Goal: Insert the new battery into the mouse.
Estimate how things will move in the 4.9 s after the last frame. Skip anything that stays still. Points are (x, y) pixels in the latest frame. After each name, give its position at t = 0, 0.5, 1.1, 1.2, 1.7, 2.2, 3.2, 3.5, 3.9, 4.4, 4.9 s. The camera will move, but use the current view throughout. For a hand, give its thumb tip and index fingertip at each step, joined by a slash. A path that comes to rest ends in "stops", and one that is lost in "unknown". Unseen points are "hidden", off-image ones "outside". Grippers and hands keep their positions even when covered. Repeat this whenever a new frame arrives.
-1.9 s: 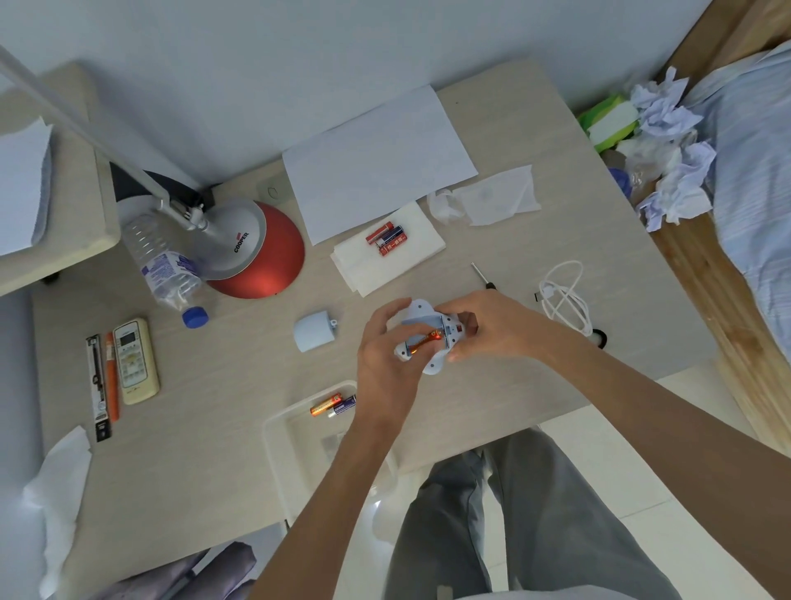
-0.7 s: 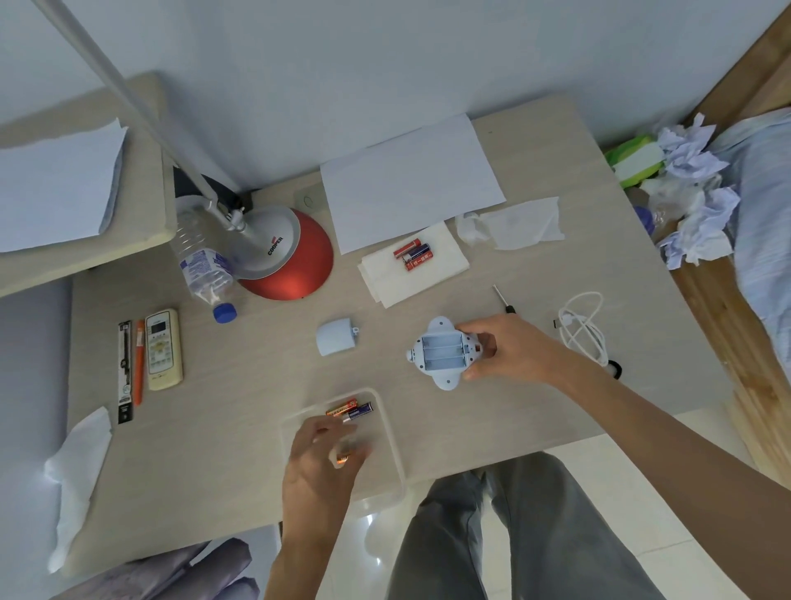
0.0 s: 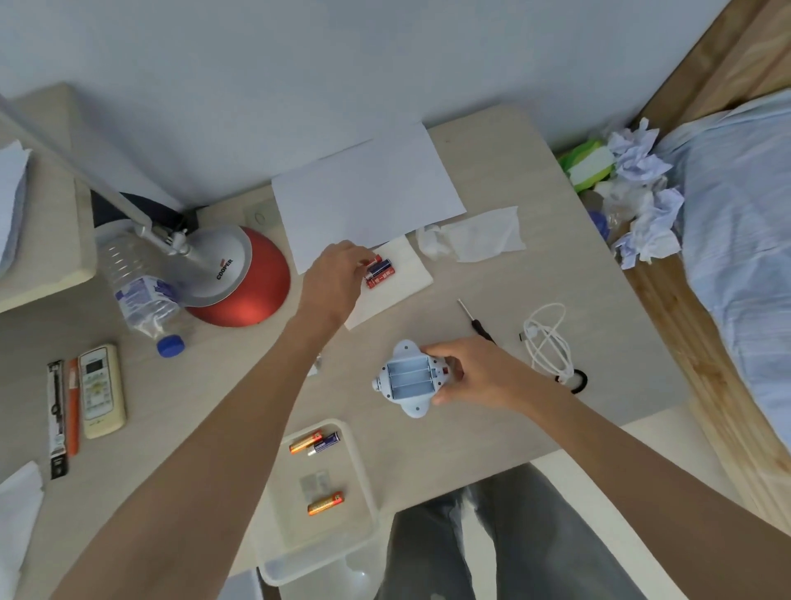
red battery: (371, 264) (366, 270) (390, 318) (393, 326) (412, 365) (407, 363) (410, 369) (411, 368) (411, 369) (412, 368) (417, 366)
red battery: (381, 277) (381, 277) (381, 277) (381, 277) (381, 277) (381, 277) (381, 277) (375, 273) (368, 267) (394, 291) (407, 383)
left hand: (359, 265)/(372, 258) (362, 272)/(380, 253) (392, 365)/(405, 352) (395, 361)/(408, 349) (404, 372)/(417, 353) (408, 368)/(409, 349) (407, 344)/(391, 325) (386, 291)/(384, 278) (375, 283)/(365, 264) (394, 293)/(390, 284) (407, 390)/(411, 376)

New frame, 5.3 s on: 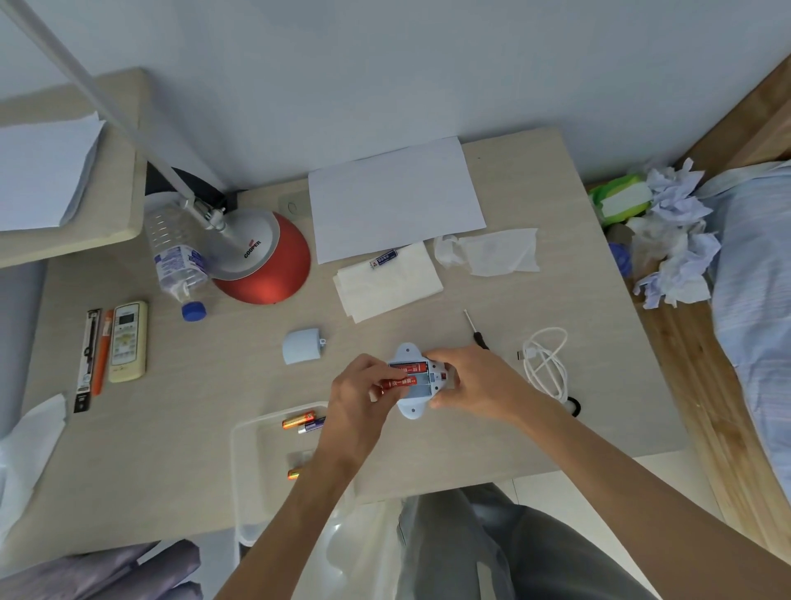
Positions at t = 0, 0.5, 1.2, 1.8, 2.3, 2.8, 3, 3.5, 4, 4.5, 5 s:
red battery: (397, 382) (407, 377) (414, 378) stops
left hand: (397, 389)/(397, 375) (402, 384)/(402, 365) (404, 384)/(402, 366) (405, 390)/(408, 375) (405, 384)/(408, 369) (408, 382)/(404, 363) (405, 384)/(405, 363) (402, 383)/(406, 367) (400, 385)/(408, 381) (409, 385)/(407, 375) (408, 378)/(404, 359)

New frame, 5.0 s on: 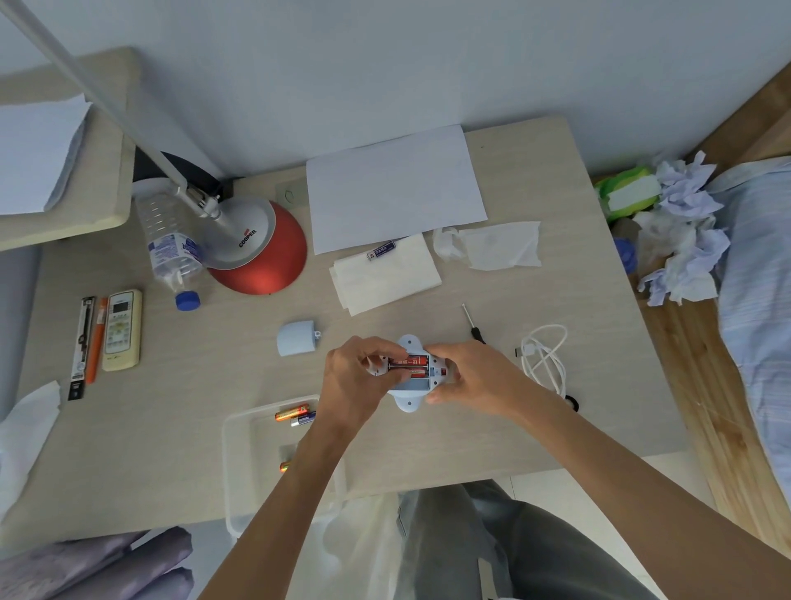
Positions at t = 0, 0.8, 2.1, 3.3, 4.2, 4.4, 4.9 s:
dark blue battery: (381, 250) (380, 251) (401, 369) (399, 388) (414, 385) stops
left hand: (403, 372)/(400, 353) (381, 259)/(382, 246) (403, 376)/(409, 354) (424, 385)/(409, 373) (426, 387)/(393, 358) (420, 393)/(391, 363) (417, 390)/(393, 364)

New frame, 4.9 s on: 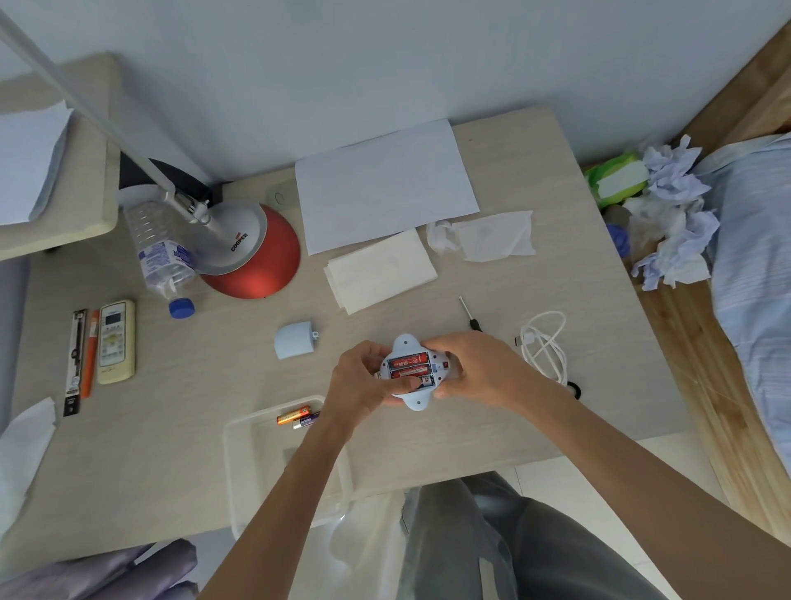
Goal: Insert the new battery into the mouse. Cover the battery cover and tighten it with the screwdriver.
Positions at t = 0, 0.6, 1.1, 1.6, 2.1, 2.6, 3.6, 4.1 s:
light blue battery cover: (294, 339) (300, 340) (317, 342) (410, 364) stops
left hand: (418, 385)/(393, 361) (307, 371)/(304, 322) (327, 355)/(326, 315) (427, 384)/(417, 342) (422, 383)/(411, 340) (423, 380)/(411, 334) (421, 392)/(402, 340) (420, 394)/(399, 343)
right hand: (433, 390)/(421, 357) (434, 380)/(415, 334) (431, 382)/(414, 340) (427, 381)/(412, 344) (430, 382)/(413, 344) (429, 387)/(414, 346) (424, 361)/(418, 352) (421, 359)/(418, 351)

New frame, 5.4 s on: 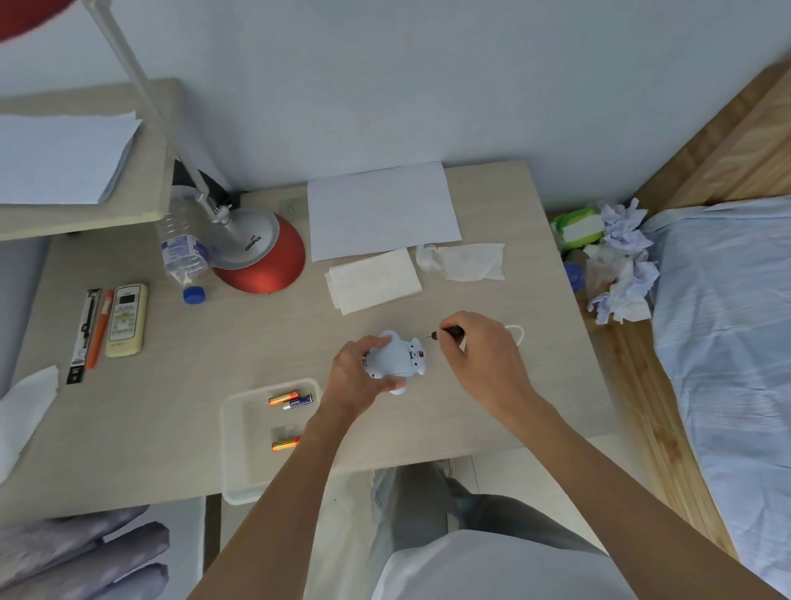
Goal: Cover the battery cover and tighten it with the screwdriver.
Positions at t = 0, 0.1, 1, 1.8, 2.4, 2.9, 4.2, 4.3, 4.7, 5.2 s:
small black screwdriver: (447, 334) (447, 337) (433, 344) (434, 346) (438, 349) (432, 345) (436, 342) stops
right hand: (447, 330)/(444, 333) (446, 334)/(444, 337) (440, 340)/(448, 342) (438, 349)/(440, 346) (438, 346)/(444, 347) (425, 335)/(444, 348) (437, 350)/(433, 345) (433, 351)/(430, 344) (433, 349)/(430, 346) (433, 348)/(436, 346)

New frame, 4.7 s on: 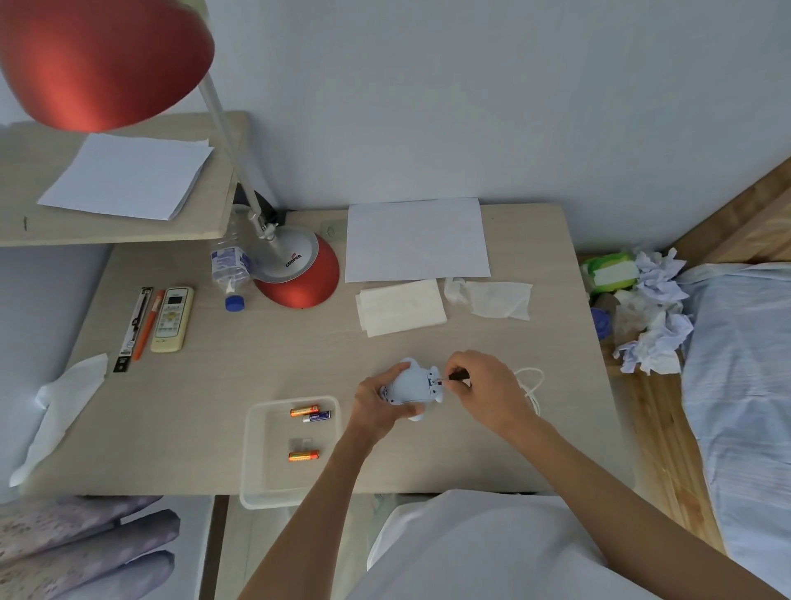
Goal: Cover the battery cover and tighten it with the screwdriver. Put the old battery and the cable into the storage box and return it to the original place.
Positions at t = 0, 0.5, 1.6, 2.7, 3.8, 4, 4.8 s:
left hand: (423, 411)/(409, 368) (428, 409)/(410, 365) (425, 411)/(414, 366) (428, 411)/(411, 367) (520, 437)/(538, 388) (524, 442)/(535, 384) (522, 424)/(545, 368)
right hand: (452, 382)/(450, 379) (452, 381)/(456, 380) (470, 379)/(471, 383) (467, 388)/(469, 391) (523, 439)/(539, 434) (519, 439)/(536, 434) (531, 442)/(530, 449)

